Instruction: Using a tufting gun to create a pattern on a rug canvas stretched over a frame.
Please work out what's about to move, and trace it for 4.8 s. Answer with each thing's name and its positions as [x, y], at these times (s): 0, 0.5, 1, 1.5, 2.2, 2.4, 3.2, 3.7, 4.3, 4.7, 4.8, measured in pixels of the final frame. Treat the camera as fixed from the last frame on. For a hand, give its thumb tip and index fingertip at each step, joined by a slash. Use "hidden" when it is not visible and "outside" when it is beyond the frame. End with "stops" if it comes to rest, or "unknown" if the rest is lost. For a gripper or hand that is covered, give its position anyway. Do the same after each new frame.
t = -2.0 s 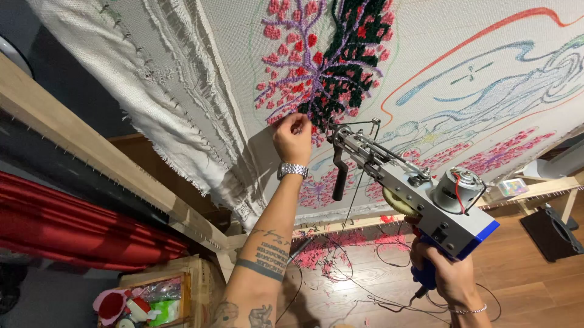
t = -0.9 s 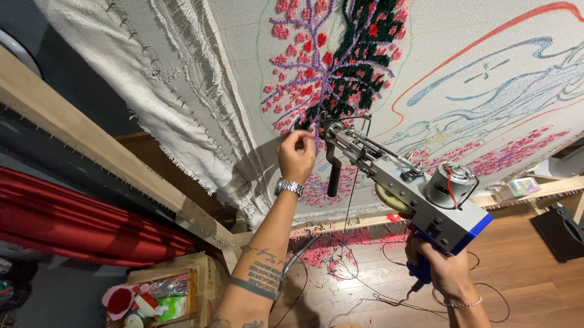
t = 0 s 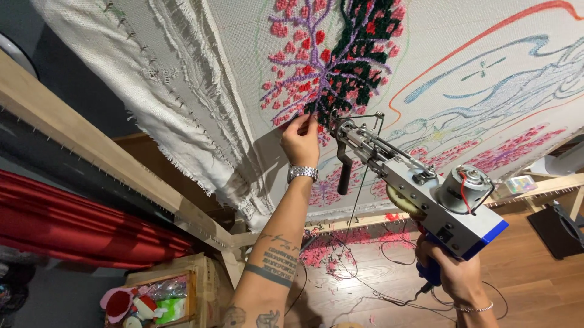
silver and blue tufting gun: [428, 197] [419, 196] [407, 192] [404, 190] [367, 180] [349, 182] [362, 178] [407, 188] [431, 194] [430, 196] [435, 199]
left hand: [313, 116]/[307, 115] [315, 141]/[312, 140] [353, 169]/[352, 172] [353, 168]/[349, 168] [332, 156]/[326, 157] [310, 145]/[315, 145] [325, 146]/[320, 141] [354, 160]/[349, 159] [366, 163]/[358, 160] [351, 176]/[345, 165] [335, 160]/[332, 139]
right hand: [427, 246]/[427, 237] [420, 245]/[419, 236] [409, 241]/[410, 232] [405, 237]/[404, 228] [366, 227]/[370, 230] [353, 224]/[360, 205] [363, 221]/[367, 207] [411, 236]/[412, 227] [426, 244]/[426, 233] [432, 248]/[431, 238] [435, 251]/[433, 239]

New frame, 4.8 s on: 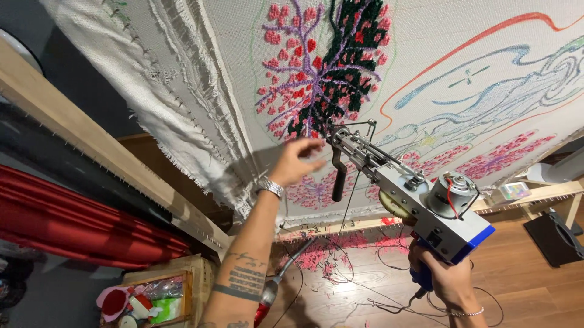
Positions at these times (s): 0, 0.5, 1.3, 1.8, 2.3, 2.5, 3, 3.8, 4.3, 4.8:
silver and blue tufting gun: [420, 201] [424, 206] [399, 199] [394, 195] [388, 189] [377, 184] [351, 181] [360, 178] [394, 183] [402, 186]
left hand: [325, 163]/[323, 143] [306, 116]/[302, 113] [340, 180]/[341, 174] [346, 177]/[346, 182] [344, 175]/[341, 178] [340, 170]/[338, 170] [322, 160]/[319, 163] [326, 160]/[321, 163] [342, 167]/[346, 170] [347, 169]/[350, 172]
right hand: [419, 251]/[418, 240] [423, 256]/[423, 248] [401, 249]/[402, 242] [394, 243]/[392, 234] [386, 237]/[380, 218] [377, 228]/[376, 211] [349, 222]/[347, 207] [355, 222]/[356, 216] [393, 232]/[391, 223] [397, 238]/[391, 219]

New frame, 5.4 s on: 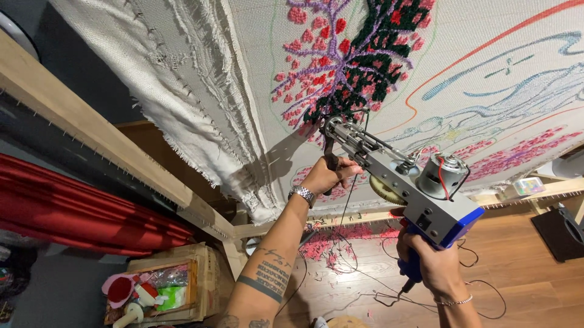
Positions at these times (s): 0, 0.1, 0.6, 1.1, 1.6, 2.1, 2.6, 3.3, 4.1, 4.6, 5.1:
silver and blue tufting gun: [411, 185] [409, 184] [371, 176] [372, 176] [403, 181] [439, 194] [377, 202] [327, 229] [222, 246] [319, 261] [355, 274]
dark green yarn strand: [348, 202] [348, 202] [348, 202] [348, 202] [348, 202] [348, 202] [348, 202] [379, 191] [396, 185] [439, 176] [432, 262]
left hand: [357, 169]/[359, 169] [357, 167]/[358, 167] [336, 152]/[335, 155] [335, 151]/[333, 151] [351, 161]/[351, 164] [372, 169]/[368, 171] [318, 202]/[319, 205] [282, 218]/[284, 216] [191, 258]/[187, 244] [287, 236]/[294, 214] [351, 214]/[354, 213]
right hand: [409, 237]/[404, 223] [407, 236]/[400, 226] [369, 221]/[372, 218] [374, 220]/[372, 207] [405, 232]/[404, 223] [437, 250]/[432, 235] [409, 252]/[411, 250] [337, 287]/[340, 256] [484, 174]/[477, 162] [443, 128]/[424, 126] [402, 233]/[373, 221]

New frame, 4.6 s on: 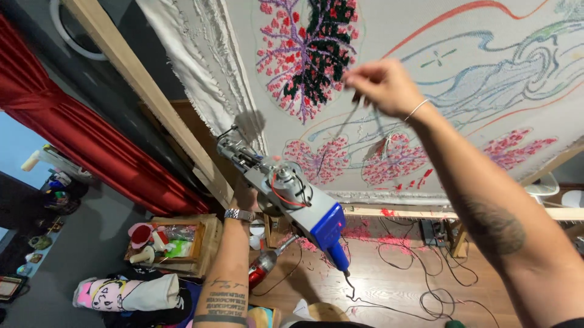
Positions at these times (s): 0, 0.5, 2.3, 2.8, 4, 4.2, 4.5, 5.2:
silver and blue tufting gun: [285, 193] [314, 214] [302, 193] [311, 217] [296, 180] [307, 175] [339, 161] [392, 157]
dark green yarn strand: [351, 114] [352, 181] [457, 175] [317, 115] stops
left hand: [262, 165]/[273, 157] [316, 166]/[320, 167] [319, 156]/[321, 156] [332, 169]/[337, 171] [282, 151]/[293, 150] [293, 149]/[302, 147] [310, 154]/[309, 160] [341, 147]/[343, 151]
right hand: [350, 79]/[343, 80] [333, 161]/[314, 152] [521, 149]/[516, 137] [354, 189]/[350, 166] [467, 210]/[481, 197] [383, 207]/[382, 180] [342, 209]/[345, 193] [384, 180]/[388, 188]

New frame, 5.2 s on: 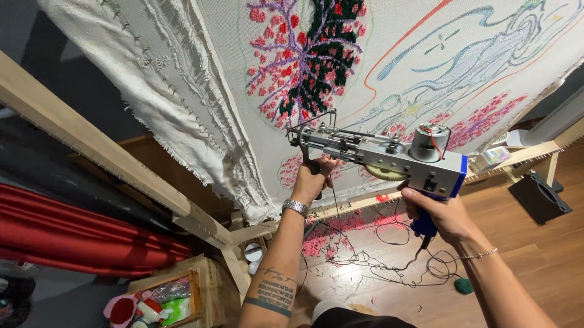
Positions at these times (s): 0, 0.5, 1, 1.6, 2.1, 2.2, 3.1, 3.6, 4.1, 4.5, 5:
silver and blue tufting gun: [400, 162] [411, 157] [397, 166] [406, 163] [426, 169] [426, 169] [422, 171] [413, 169] [406, 170] [396, 173] [376, 175]
left hand: [334, 160]/[336, 164] [351, 152]/[346, 151] [345, 151]/[340, 151] [344, 157]/[337, 144] [290, 119]/[281, 96] [291, 115]/[282, 98] [291, 123]/[288, 122] [290, 116]/[281, 89] [297, 137]/[284, 112] [345, 175]/[342, 166] [334, 163]/[329, 166]
right hand: [405, 193]/[410, 200] [417, 188]/[418, 188] [395, 193]/[400, 195] [406, 195]/[409, 191] [426, 200]/[429, 196] [427, 200]/[429, 195] [424, 205]/[426, 198] [416, 204]/[418, 198] [410, 205]/[411, 196] [397, 204]/[399, 198] [378, 204]/[382, 201]

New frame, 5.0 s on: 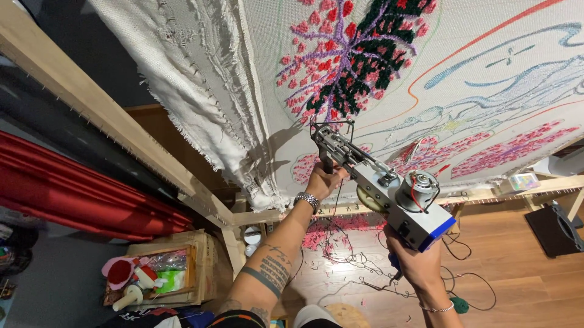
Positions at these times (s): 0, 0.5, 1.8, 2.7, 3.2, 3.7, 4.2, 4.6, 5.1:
silver and blue tufting gun: [390, 196] [382, 194] [336, 180] [361, 178] [344, 165] [345, 166] [397, 175] [401, 186] [389, 188]
left hand: [347, 171]/[341, 172] [339, 170]/[332, 172] [295, 148]/[302, 149] [324, 155]/[317, 152] [322, 145]/[323, 146] [312, 141]/[312, 144] [340, 152]/[339, 153] [347, 162]/[344, 159] [344, 169]/[340, 168]
right hand: [386, 232]/[391, 229] [378, 228]/[384, 225] [334, 219]/[340, 208] [359, 216]/[364, 207] [345, 202]/[350, 188] [344, 206]/[348, 194] [394, 219]/[397, 214] [397, 227]/[399, 224] [387, 229]/[389, 227]

